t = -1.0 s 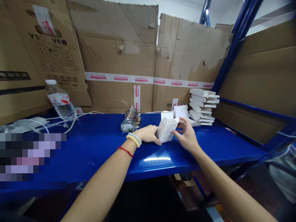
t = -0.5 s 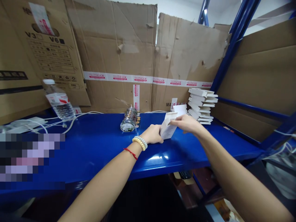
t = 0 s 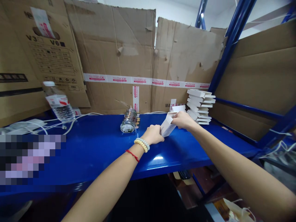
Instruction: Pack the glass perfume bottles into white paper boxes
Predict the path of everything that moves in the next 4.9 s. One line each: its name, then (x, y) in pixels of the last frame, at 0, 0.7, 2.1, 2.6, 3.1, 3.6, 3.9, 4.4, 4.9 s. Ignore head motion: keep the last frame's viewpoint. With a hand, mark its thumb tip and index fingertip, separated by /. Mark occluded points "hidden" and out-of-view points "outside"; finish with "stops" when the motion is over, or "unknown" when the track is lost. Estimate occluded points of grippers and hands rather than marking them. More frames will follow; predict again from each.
white perfume box: (167, 125) (163, 118) (185, 117) (172, 118) (170, 119) (164, 121) stops
round glass perfume bottle: hidden (181, 125) (126, 139) (126, 139) (125, 138) (121, 143) (119, 144) (118, 146) (118, 146)
left hand: (162, 140)/(161, 135) (152, 123)/(150, 122) (171, 140)/(170, 125) (151, 131)/(151, 127) (128, 141)/(126, 134) (127, 146)/(124, 144) (123, 147)/(121, 145) (122, 148)/(122, 145) (125, 150)/(119, 150)
right hand: (171, 123)/(175, 125) (187, 123)/(188, 123) (175, 118)/(167, 119) (162, 123)/(170, 117) (160, 128)/(174, 115) (118, 129)/(122, 129) (138, 120)/(140, 119) (115, 135)/(119, 135) (124, 135)/(122, 140)

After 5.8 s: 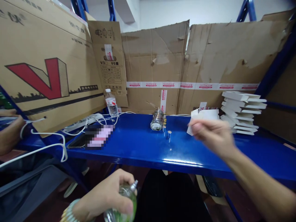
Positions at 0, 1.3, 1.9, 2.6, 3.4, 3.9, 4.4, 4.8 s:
white perfume box: (193, 118) (193, 118) (193, 118) (199, 121) (197, 115) (197, 115) (200, 117) (202, 116)
round glass perfume bottle: (122, 205) (151, 131) (156, 127) stops
small silver perfume cap: (170, 134) (165, 131) (164, 128) (166, 127) stops
left hand: (136, 210)/(133, 188) (151, 133)/(149, 127) (155, 130)/(151, 123) (190, 124)/(184, 115) (187, 115)/(182, 110) (188, 122)/(182, 109) (187, 123)/(186, 109) (191, 123)/(186, 109)
right hand: (190, 130)/(187, 134) (162, 136)/(161, 132) (163, 133)/(164, 126) (205, 110)/(206, 108) (203, 120)/(195, 109) (203, 115)/(195, 113) (209, 112)/(194, 111) (212, 111)/(194, 111)

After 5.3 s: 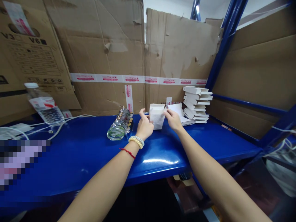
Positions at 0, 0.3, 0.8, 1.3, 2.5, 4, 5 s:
white perfume box: (157, 117) (154, 116) (153, 115) (147, 110) stops
white folded paper box liner: (175, 110) (175, 110) (176, 110) (171, 102) (157, 123) (163, 127) (152, 111)
left hand: (151, 122)/(145, 109) (148, 123)/(143, 110) (150, 123)/(145, 110) (159, 115)/(155, 111) (151, 120)/(153, 114) (164, 137)/(164, 113) (160, 119)/(146, 106)
right hand: (164, 111)/(161, 112) (175, 120)/(177, 119) (178, 118)/(176, 118) (178, 107)/(176, 110) (158, 137)/(156, 113) (164, 114)/(155, 117) (155, 124)/(155, 115)

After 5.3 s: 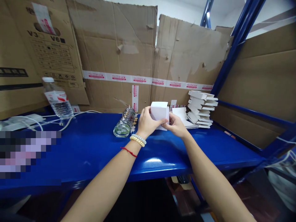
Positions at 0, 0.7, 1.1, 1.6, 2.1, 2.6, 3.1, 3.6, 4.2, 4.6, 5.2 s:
white perfume box: (157, 110) (157, 110) (157, 110) (157, 110) (157, 110) (157, 110) (157, 110) (158, 117) (164, 118) (168, 119) (164, 118)
white folded paper box liner: (160, 113) (164, 113) (168, 113) (167, 111) (171, 110) (174, 110) (176, 111) (181, 112) (181, 112) (180, 111) (171, 113)
left hand: (166, 120)/(153, 109) (163, 119)/(158, 112) (169, 121)/(163, 113) (162, 117)/(159, 109) (165, 121)/(163, 110) (167, 123)/(168, 112) (171, 125)/(171, 113) (155, 119)/(154, 110) (165, 125)/(164, 117) (167, 127)/(165, 123) (164, 123)/(160, 113)
right hand: (161, 124)/(161, 117) (160, 126)/(166, 106) (161, 125)/(169, 105) (176, 109)/(170, 106) (168, 115)/(179, 103) (165, 118)/(178, 106) (166, 118)/(178, 106) (180, 112)/(181, 105) (178, 112)/(183, 104) (172, 112)/(184, 104) (170, 112)/(174, 107)

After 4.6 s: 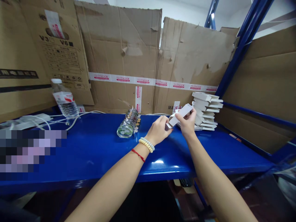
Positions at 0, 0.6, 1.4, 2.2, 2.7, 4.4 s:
white perfume box: (172, 121) (167, 120) (167, 125) (168, 126) (169, 126) (89, 121)
white folded paper box liner: (183, 112) (174, 114) (167, 117) hidden hidden hidden
left hand: (171, 129)/(168, 125) (167, 124)/(164, 115) (160, 123)/(163, 117) (163, 119)/(164, 122) (165, 121)/(163, 120) (89, 116)/(81, 115)
right hand: (176, 113)/(188, 106) (174, 114)/(178, 108) (175, 114)/(174, 115) (174, 116)/(171, 119) (177, 112)/(176, 118) (178, 111)/(174, 114)

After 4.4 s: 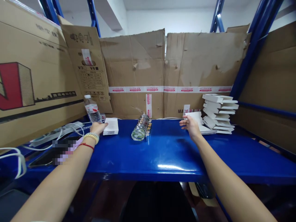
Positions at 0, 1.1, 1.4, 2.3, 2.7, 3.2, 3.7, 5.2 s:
white perfume box: (215, 97) (215, 97) (215, 97) (209, 90) (178, 120) (178, 127) (177, 127) (174, 121)
right hand: (186, 114)/(183, 117) (193, 131)/(193, 130) (191, 124)/(193, 121) (216, 94)/(218, 92) (192, 121)/(187, 121) (196, 128)/(188, 118) (188, 128)/(191, 127) (178, 125)/(174, 122)

